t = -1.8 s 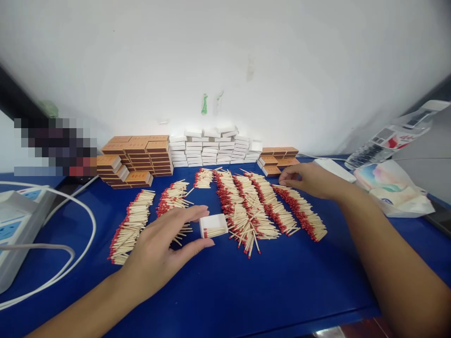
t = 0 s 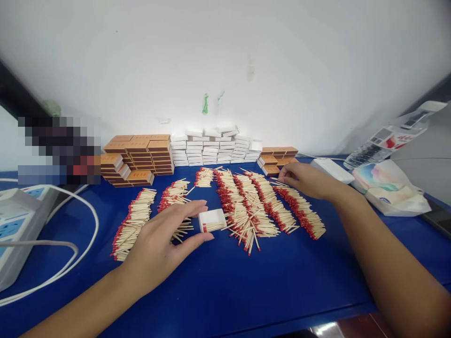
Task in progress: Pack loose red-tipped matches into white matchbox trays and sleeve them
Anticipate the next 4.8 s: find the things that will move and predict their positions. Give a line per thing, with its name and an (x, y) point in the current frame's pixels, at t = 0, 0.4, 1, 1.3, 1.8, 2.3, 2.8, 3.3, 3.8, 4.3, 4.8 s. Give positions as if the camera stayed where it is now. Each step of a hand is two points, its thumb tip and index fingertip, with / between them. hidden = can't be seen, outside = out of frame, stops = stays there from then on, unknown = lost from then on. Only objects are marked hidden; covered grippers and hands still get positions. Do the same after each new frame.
small bunch of red-tipped matches: (277, 180) (226, 204) (216, 221) hidden hidden hidden hidden hidden hidden hidden hidden
small bunch of red-tipped matches: hidden hidden hidden hidden (279, 186) (276, 182) (276, 182) (230, 205) hidden hidden hidden
right hand: (279, 178)/(284, 182) (235, 202)/(237, 206) (224, 212)/(222, 217) (264, 178)/(266, 185) (277, 183)/(284, 186) (274, 182)/(280, 186) (275, 182)/(282, 186) (239, 201)/(243, 204) (252, 181)/(255, 187) (284, 180)/(289, 183) (280, 186)/(282, 189)

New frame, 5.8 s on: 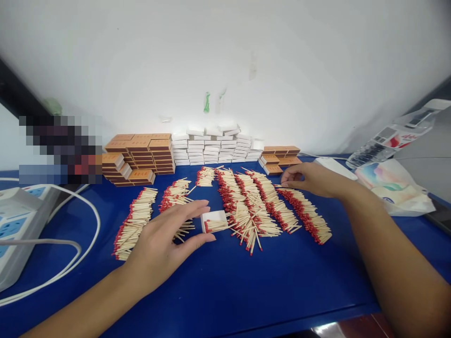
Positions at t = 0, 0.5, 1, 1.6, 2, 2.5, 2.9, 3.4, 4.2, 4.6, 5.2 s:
small bunch of red-tipped matches: hidden (280, 185) (277, 183) (280, 179) (278, 183) (278, 174) (217, 214) (218, 219) hidden hidden hidden
right hand: (282, 184)/(286, 187) (281, 184)/(285, 186) (275, 184)/(281, 185) (278, 178)/(286, 183) (274, 183)/(283, 187) (274, 175)/(285, 180) (219, 212)/(223, 216) (228, 217)/(234, 220) (274, 173)/(278, 177) (281, 187)/(285, 189) (282, 183)/(285, 185)

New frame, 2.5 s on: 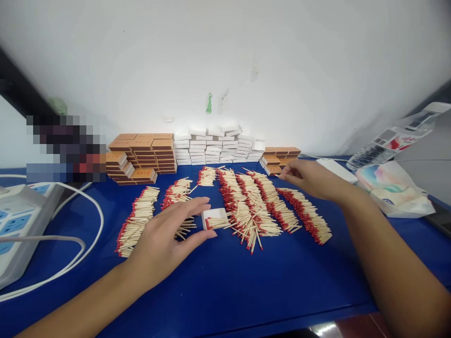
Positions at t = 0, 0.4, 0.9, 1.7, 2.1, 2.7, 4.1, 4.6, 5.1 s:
small bunch of red-tipped matches: (279, 176) (218, 214) (219, 218) hidden hidden hidden hidden hidden hidden
small bunch of red-tipped matches: hidden hidden hidden hidden (284, 190) (282, 185) (281, 183) (263, 184) (222, 219)
right hand: (275, 176)/(286, 182) (221, 212)/(225, 216) (230, 217)/(235, 220) (275, 174)/(279, 178) (282, 189)/(286, 190) (283, 185)/(286, 187) (278, 184)/(286, 185) (260, 183)/(268, 188) (232, 209)/(236, 212)

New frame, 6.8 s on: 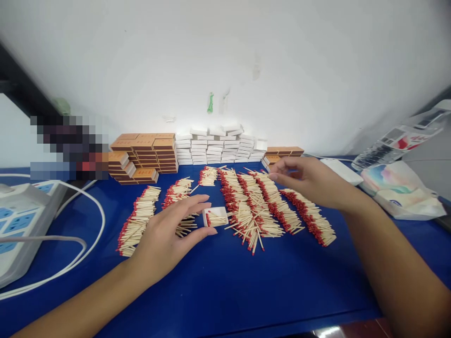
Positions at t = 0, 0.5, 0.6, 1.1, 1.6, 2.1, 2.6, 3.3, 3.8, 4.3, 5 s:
small bunch of red-tipped matches: (268, 176) (219, 215) hidden hidden hidden hidden hidden hidden hidden hidden hidden
right hand: (267, 177)/(273, 183) (226, 214)/(225, 219) (233, 207)/(232, 211) (287, 185)/(293, 187) (287, 188)/(292, 190) (286, 182)/(291, 185) (280, 185)/(284, 188) stops

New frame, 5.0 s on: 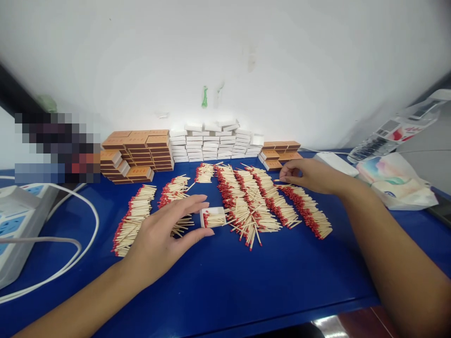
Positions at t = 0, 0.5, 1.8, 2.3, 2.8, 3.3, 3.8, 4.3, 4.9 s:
small bunch of red-tipped matches: (280, 180) (274, 170) (215, 212) hidden hidden hidden hidden hidden hidden
right hand: (277, 180)/(283, 182) (270, 171)/(278, 176) (222, 209)/(224, 213) (275, 171)/(281, 174) (281, 184)/(284, 187) (281, 185)/(285, 187) (280, 186)/(285, 187) (279, 183)/(283, 186) (274, 177)/(284, 182)

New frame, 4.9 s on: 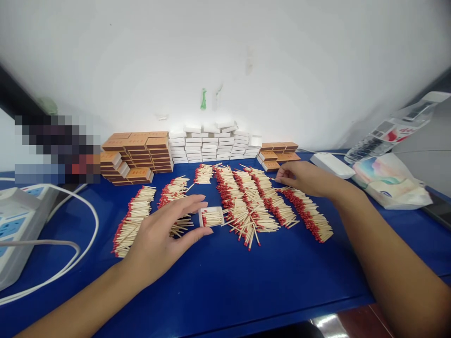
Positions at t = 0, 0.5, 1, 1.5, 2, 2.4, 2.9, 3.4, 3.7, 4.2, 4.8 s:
small bunch of red-tipped matches: (276, 180) (211, 209) hidden hidden hidden hidden hidden hidden hidden hidden hidden
small bunch of red-tipped matches: hidden hidden hidden (282, 190) (280, 186) (281, 186) (280, 186) (283, 185) (284, 186) (280, 184) (261, 171)
right hand: (272, 178)/(282, 183) (217, 208)/(220, 212) (247, 179)/(249, 183) (279, 187)/(284, 189) (279, 185)/(284, 188) (281, 185)/(285, 186) (279, 185)/(285, 186) (286, 185)/(290, 187) (288, 185)/(291, 185) (283, 185)/(286, 186) (258, 173)/(262, 180)

